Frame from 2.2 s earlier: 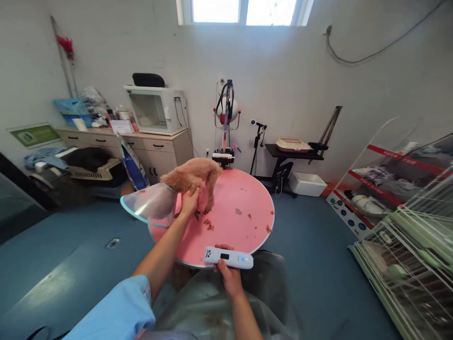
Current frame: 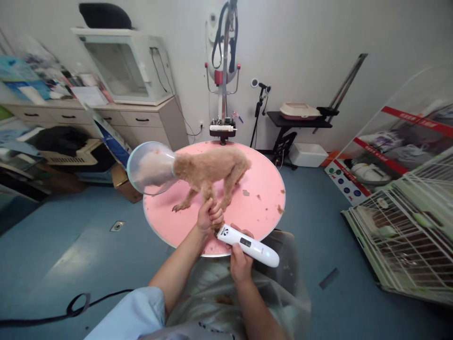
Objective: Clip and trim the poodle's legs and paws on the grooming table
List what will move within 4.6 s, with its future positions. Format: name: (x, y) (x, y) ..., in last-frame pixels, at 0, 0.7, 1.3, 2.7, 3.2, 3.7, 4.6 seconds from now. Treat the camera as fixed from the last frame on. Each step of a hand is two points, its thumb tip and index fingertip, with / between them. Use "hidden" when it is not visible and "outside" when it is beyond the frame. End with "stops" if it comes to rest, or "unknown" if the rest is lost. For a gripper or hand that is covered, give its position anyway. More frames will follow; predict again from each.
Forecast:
white electric pet clipper: (248, 246) (251, 240) (256, 241) (246, 236) (252, 235) (249, 237) (222, 243)
apricot poodle wearing a cone: (206, 169) (208, 167) (208, 166) (204, 164) (206, 164) (216, 171) (220, 165)
left hand: (213, 196)/(208, 210) (212, 197)/(209, 209) (211, 194)/(208, 206) (209, 191)/(206, 205) (209, 193)/(206, 205) (217, 196)/(211, 208) (233, 190)/(228, 202)
right hand: (235, 240)/(241, 231) (245, 232)/(242, 228) (248, 232)/(246, 229) (244, 228)/(238, 226) (245, 226)/(242, 223) (247, 229)/(241, 226) (220, 255)/(221, 238)

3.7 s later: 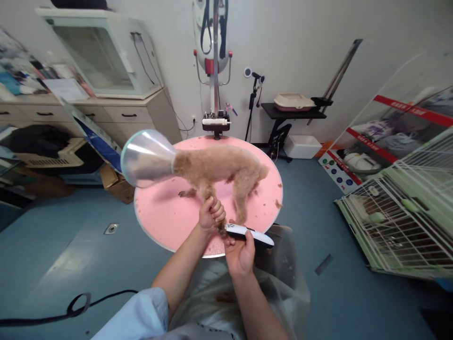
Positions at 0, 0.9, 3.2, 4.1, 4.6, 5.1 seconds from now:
white electric pet clipper: (249, 235) (221, 244) (244, 302) (247, 268) (254, 251) (266, 270)
apricot poodle wearing a cone: (211, 168) (216, 162) (191, 173) (185, 169) (202, 174) (220, 179)
left hand: (213, 195)/(208, 208) (231, 187)/(226, 200) (239, 214)/(235, 225) (233, 210)/(227, 220) unknown
right hand: (246, 227)/(240, 224) (219, 256)/(219, 238) (230, 278)/(240, 270) (228, 260)/(236, 244) (234, 256)/(237, 239) (249, 265)/(257, 254)

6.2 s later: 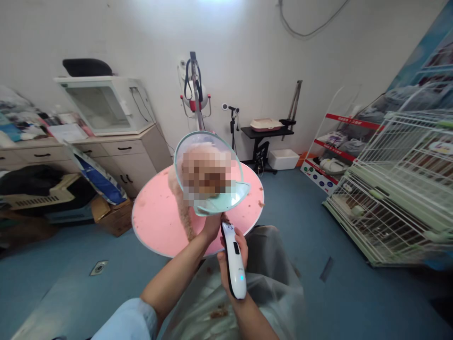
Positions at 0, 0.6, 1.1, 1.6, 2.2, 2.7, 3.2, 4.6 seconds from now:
white electric pet clipper: (234, 259) (235, 261) (241, 261) (243, 259) (236, 253) (243, 246) (248, 253) (249, 241)
right hand: (225, 256)/(238, 236) (220, 253)/(232, 242) (225, 255)/(233, 241) (227, 253)/(236, 240) (224, 247)/(232, 236) (229, 242)/(239, 232) (232, 249)/(240, 238) (241, 233)/(247, 229)

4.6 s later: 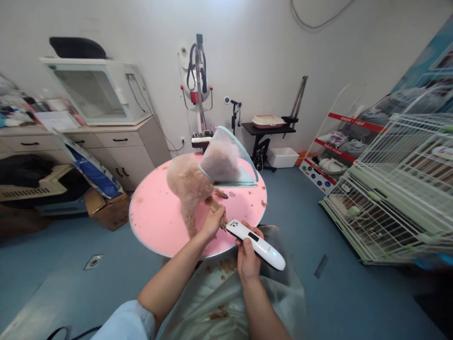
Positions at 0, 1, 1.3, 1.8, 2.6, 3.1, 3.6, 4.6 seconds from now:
white electric pet clipper: (256, 244) (255, 236) (258, 238) (254, 259) (248, 232) (233, 238) (226, 239) (258, 249)
left hand: (227, 206)/(225, 216) (226, 208)/(223, 218) (226, 208)/(224, 219) (227, 208)/(226, 218) (225, 209)/(223, 221) (215, 210)/(221, 220) (212, 200)/(210, 207) (217, 206)/(208, 211)
right hand: (248, 236)/(253, 231) (251, 229)/(252, 226) (247, 233)/(254, 225) (237, 257)/(241, 244) (247, 237)/(237, 227) (220, 246)/(220, 235) (215, 251)/(215, 240) (240, 244)/(251, 236)

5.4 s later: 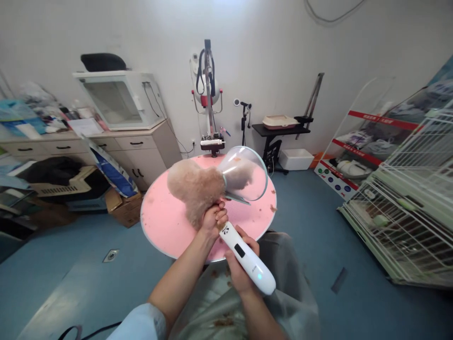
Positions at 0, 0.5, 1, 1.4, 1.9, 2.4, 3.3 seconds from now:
white electric pet clipper: (247, 258) (243, 266) (237, 269) (230, 278) (237, 273) (248, 276) (238, 254)
right hand: (233, 252)/(243, 242) (225, 255)/(240, 242) (224, 259)/(233, 247) (221, 261)/(229, 259) (225, 256)/(236, 251) (231, 261)/(244, 251) (234, 252)/(225, 241)

